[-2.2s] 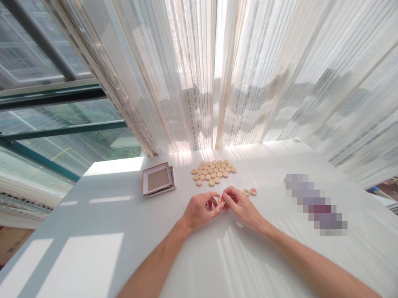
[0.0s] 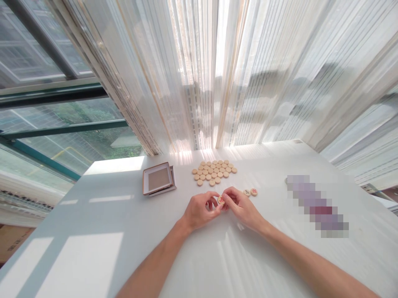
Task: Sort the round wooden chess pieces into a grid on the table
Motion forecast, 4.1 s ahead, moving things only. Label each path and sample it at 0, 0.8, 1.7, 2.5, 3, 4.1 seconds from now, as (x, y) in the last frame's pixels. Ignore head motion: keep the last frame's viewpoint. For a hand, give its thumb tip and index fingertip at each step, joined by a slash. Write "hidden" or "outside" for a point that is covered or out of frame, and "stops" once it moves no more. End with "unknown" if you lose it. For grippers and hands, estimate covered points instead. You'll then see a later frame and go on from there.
round wooden chess piece with red character: (221, 200) (219, 199) (222, 198) (231, 194) stops
left hand: (219, 206)/(220, 197) (220, 205)/(221, 197) (221, 204)/(221, 198) (231, 197)/(231, 193) stops
right hand: (223, 195)/(223, 200) (223, 198)/(221, 199) (245, 187)/(246, 184) (250, 176)/(250, 183) (249, 178)/(252, 186) (248, 178)/(253, 187)

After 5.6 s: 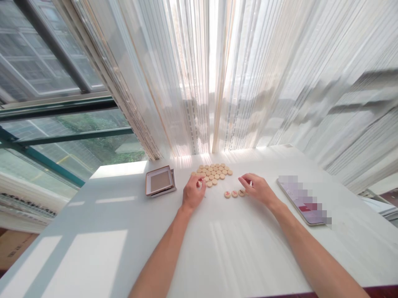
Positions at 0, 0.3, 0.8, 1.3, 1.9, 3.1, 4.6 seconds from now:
round wooden chess piece: (210, 185) (210, 184) (211, 185) (210, 187) hidden (215, 199) (215, 196)
left hand: (204, 182)/(205, 178) (211, 186)/(211, 182) (212, 186)/(211, 181) (213, 191)/(213, 189) (214, 197)/(213, 190) (215, 197)/(215, 197) (216, 200)/(213, 195)
right hand: (241, 179)/(242, 185) (236, 183)/(235, 187) (233, 186)/(232, 191) (233, 186)/(233, 191) (220, 203)/(213, 195) (219, 204)/(216, 200) (221, 200)/(214, 194)

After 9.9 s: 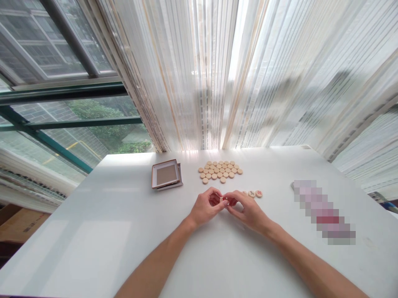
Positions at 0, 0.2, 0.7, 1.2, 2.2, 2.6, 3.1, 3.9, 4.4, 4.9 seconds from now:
right hand: (228, 206)/(224, 201) (227, 206)/(224, 202) (228, 206)/(225, 201) (228, 205)/(225, 199) (228, 208)/(226, 203) (228, 207)/(226, 202) (229, 205)/(227, 201) (231, 203)/(225, 195) (232, 200)/(228, 192) (229, 204)/(226, 197)

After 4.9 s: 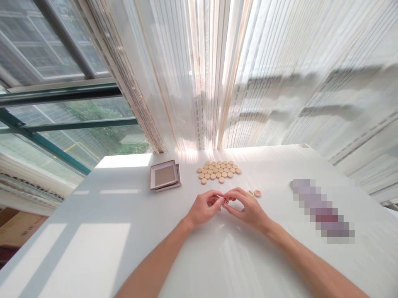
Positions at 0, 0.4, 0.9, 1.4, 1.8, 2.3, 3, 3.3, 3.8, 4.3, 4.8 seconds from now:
round wooden chess piece: (227, 198) (235, 188) (230, 194) (228, 196) (227, 195) (227, 195) (227, 195) (227, 195) (227, 195) (227, 195) hidden
round wooden chess piece: (239, 171) (239, 171) (239, 171) (239, 171) (239, 171) (239, 171) (239, 171) (242, 173) (248, 176) (245, 176) (222, 195)
right hand: (227, 204)/(224, 197) (237, 192)/(233, 185) (233, 196)/(230, 193) (230, 198)/(229, 197) (230, 197)/(228, 196) (235, 191)/(232, 186) (239, 181)/(235, 172) (245, 178)/(242, 173) (250, 176)/(250, 177) (247, 176)/(246, 175) (227, 198)/(225, 195)

